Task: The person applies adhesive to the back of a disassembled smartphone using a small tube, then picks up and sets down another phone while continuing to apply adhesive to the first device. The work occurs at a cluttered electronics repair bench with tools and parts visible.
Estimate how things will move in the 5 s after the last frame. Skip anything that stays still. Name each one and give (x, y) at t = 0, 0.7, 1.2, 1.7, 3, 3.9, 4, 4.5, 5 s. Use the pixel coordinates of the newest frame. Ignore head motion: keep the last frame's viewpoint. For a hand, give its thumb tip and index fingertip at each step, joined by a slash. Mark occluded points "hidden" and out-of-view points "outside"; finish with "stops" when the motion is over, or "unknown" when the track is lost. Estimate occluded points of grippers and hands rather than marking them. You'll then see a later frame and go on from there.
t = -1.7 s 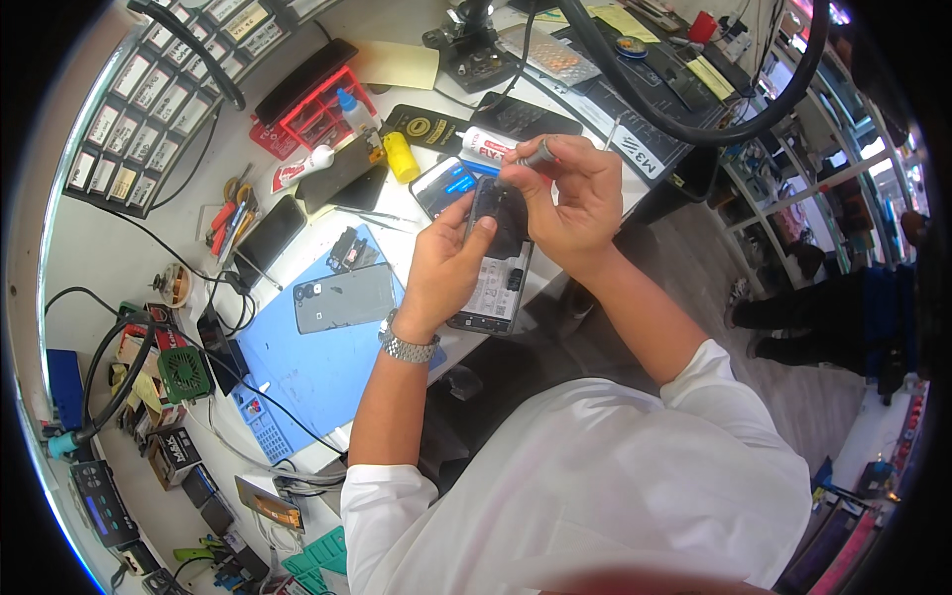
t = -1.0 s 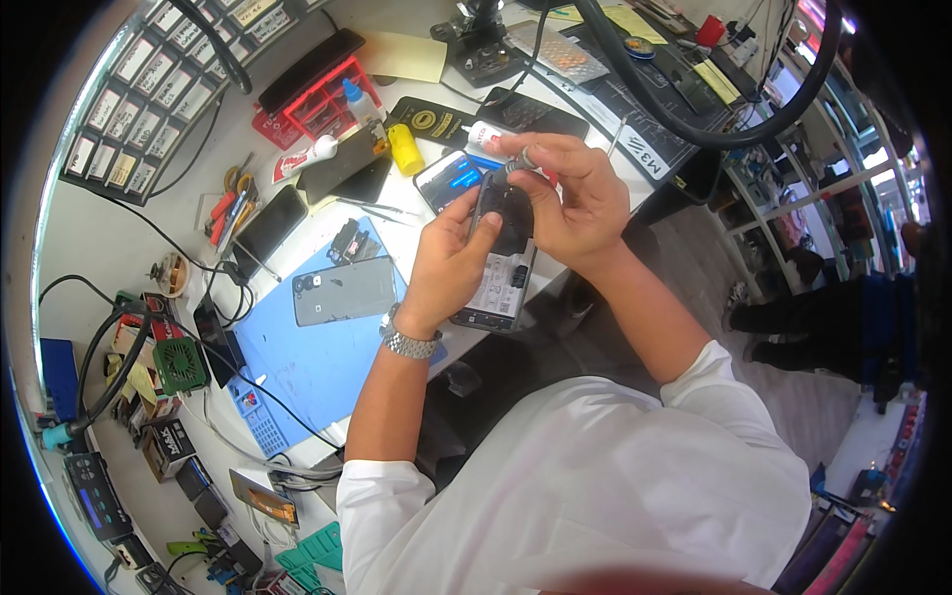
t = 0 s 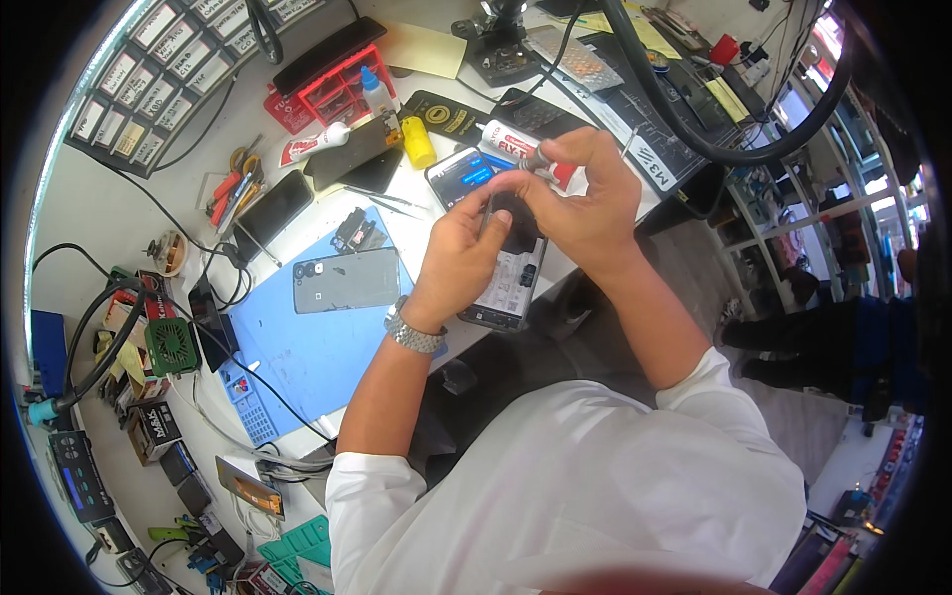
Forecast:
disassembled smartphone: (506, 254) (516, 250) (497, 266) (518, 255) (498, 256) (504, 232) stops
gray precision screwdriver: (533, 161) (529, 165) (512, 170) (528, 115) (364, 147) (567, 167) (568, 167) (566, 170) (557, 146)
left hand: (512, 214)/(512, 187) (511, 215)/(515, 188) (502, 216)/(504, 188) (519, 219)/(524, 199) (498, 204)/(491, 172) (510, 210)/(508, 195) (509, 209)/(507, 195) (513, 213)/(499, 170) (516, 222)/(490, 163)
right hand: (517, 172)/(541, 143) (522, 174)/(554, 146) (512, 184)/(530, 149) (494, 127)/(484, 115) (372, 177)/(369, 95) (549, 184)/(604, 134) (548, 185)/(603, 135) (546, 190)/(599, 141) (540, 167)/(589, 124)

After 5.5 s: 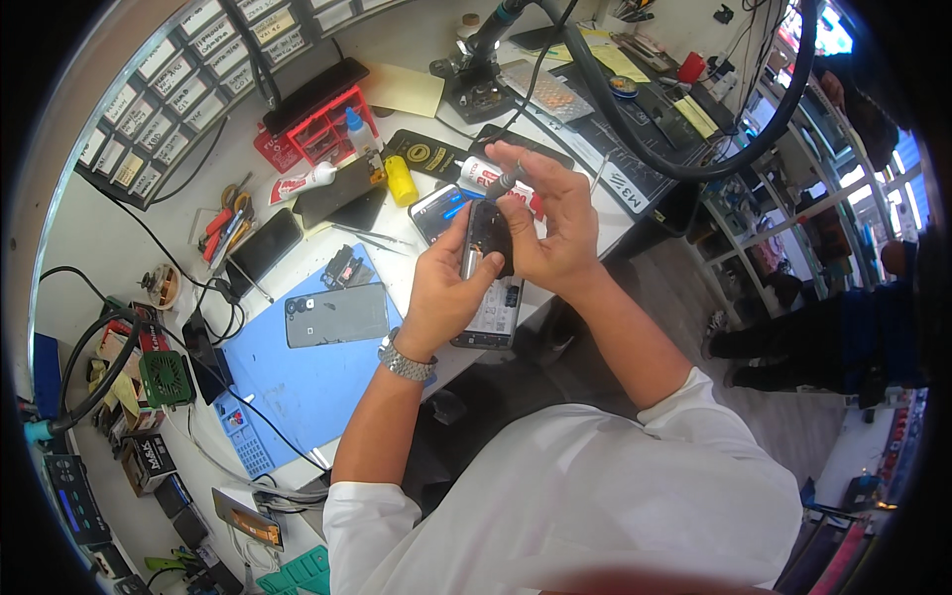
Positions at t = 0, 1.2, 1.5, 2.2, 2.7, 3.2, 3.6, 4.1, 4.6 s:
disassembled smartphone: (489, 275) (490, 281) (493, 281) (495, 273) (503, 291) (502, 295) (502, 294) (477, 281) (423, 234)
gray precision screwdriver: (501, 184) (502, 185) (507, 189) (513, 180) (405, 176) (318, 290) (314, 297) (312, 221) (528, 229)
left hand: (502, 258)/(479, 201) (500, 263)/(484, 217) (503, 264)/(491, 219) (498, 257)/(484, 205) (507, 262)/(506, 220) (503, 255)/(496, 223) (498, 252)/(487, 220) (471, 239)/(457, 207) (368, 212)/(419, 173)
right hand: (509, 201)/(528, 166) (500, 197)/(520, 169) (488, 210)/(517, 179) (518, 189)/(536, 160) (412, 198)/(389, 161) (338, 288)/(341, 278) (345, 285)/(340, 280) (341, 235)/(350, 220) (534, 238)/(537, 230)

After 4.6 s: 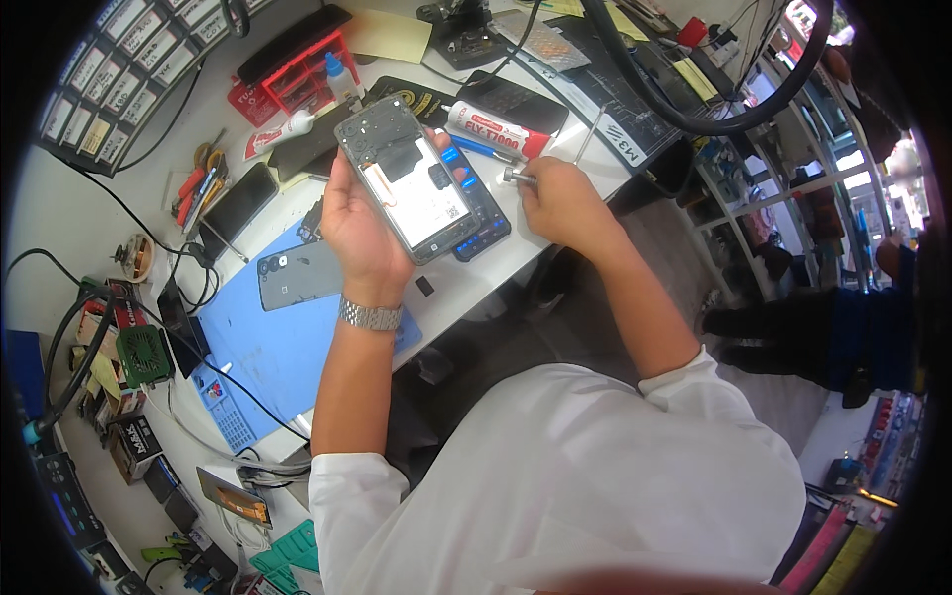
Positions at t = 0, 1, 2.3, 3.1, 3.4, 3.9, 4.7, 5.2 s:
disassembled smartphone: (406, 178) (429, 200) (467, 218) stops
gray precision screwdriver: (519, 177) (564, 161) (563, 124) (563, 124) (566, 124) (564, 128) (555, 134) (538, 140)
left hand: (346, 156)/(403, 113) (368, 158)/(446, 146) (478, 196)/(486, 171) stops
right hand: (526, 186)/(529, 179) (545, 171)/(575, 129) (534, 122)/(592, 101) (533, 123)/(592, 101) (533, 125)/(594, 101) (528, 136)/(596, 105) (522, 150)/(588, 109) (532, 152)/(548, 133)

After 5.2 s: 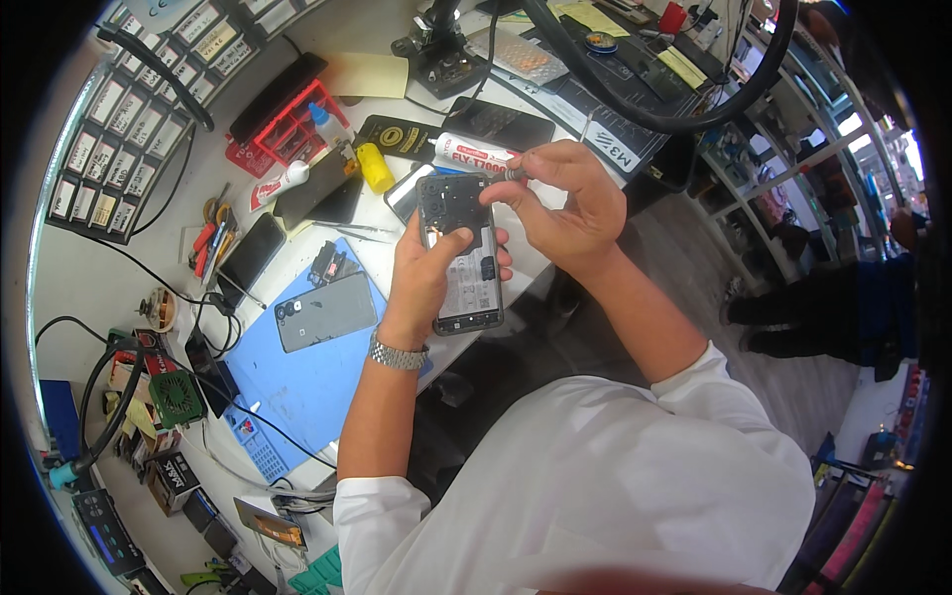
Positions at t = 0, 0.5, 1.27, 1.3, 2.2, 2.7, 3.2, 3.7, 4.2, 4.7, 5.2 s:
gray precision screwdriver: (513, 171) (525, 160) (533, 165) (533, 165) (524, 163) (534, 161) (524, 181) (518, 187) (520, 187) (514, 187) (496, 188)
right hand: (511, 183)/(520, 165) (508, 169)/(537, 137) (519, 176)/(562, 139) (519, 177)/(562, 140) (511, 174)/(553, 138) (519, 171)/(569, 133) (511, 192)/(561, 148) (506, 201)/(550, 158) (511, 198)/(550, 159) (508, 195)/(535, 161) (503, 194)/(507, 171)

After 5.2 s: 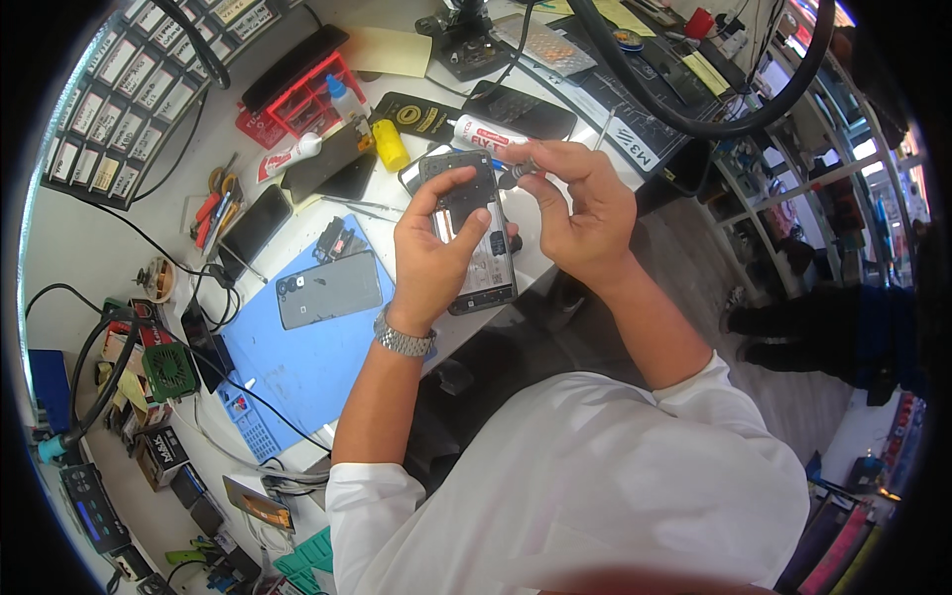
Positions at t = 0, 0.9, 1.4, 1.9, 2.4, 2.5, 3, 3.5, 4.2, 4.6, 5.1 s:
disassembled smartphone: (470, 231) (470, 248) (461, 242) (477, 233) (483, 251) (481, 248) (486, 250) (477, 251) (467, 227) stops
gray precision screwdriver: (519, 174) (502, 170) (490, 156) (477, 140) (300, 222) (297, 229) (303, 227) (277, 184) (535, 140) (532, 148) (529, 139)
left hand: (493, 216)/(477, 174) (478, 220)/(472, 193) (461, 216)/(459, 197) (480, 208)/(490, 191) (477, 202)/(472, 177) (477, 205)/(471, 182) (482, 204)/(470, 182) (464, 194)/(456, 165) (487, 207)/(484, 186) (486, 205)/(484, 193) (485, 209)/(418, 141)
right hand: (525, 181)/(533, 157) (511, 185)/(511, 157) (496, 185)/(504, 158) (458, 156)/(467, 112) (300, 234)/(290, 217) (301, 240)/(289, 226) (309, 242)/(293, 222) (268, 192)/(259, 140) (518, 140)/(565, 102) (510, 161)/(563, 111) (506, 155)/(552, 106)

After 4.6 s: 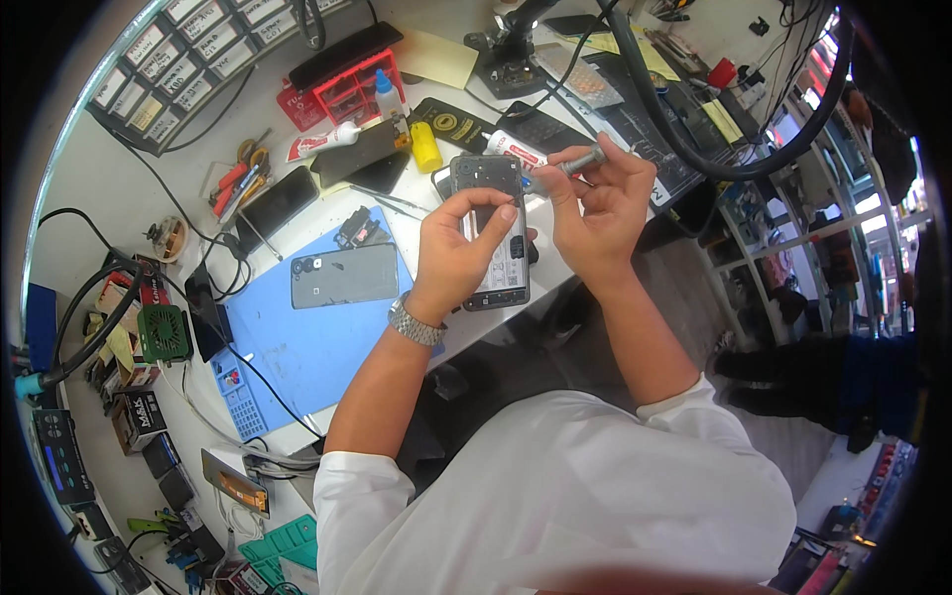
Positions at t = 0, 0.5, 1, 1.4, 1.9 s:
gray precision screwdriver: (565, 168) (565, 159) (552, 147) stops
left hand: (514, 215)/(513, 204) (513, 218)/(458, 146) (520, 229)/(488, 158) stops
right hand: (543, 177)/(597, 139) (541, 171)/(590, 133) (531, 158)/(573, 125) stops

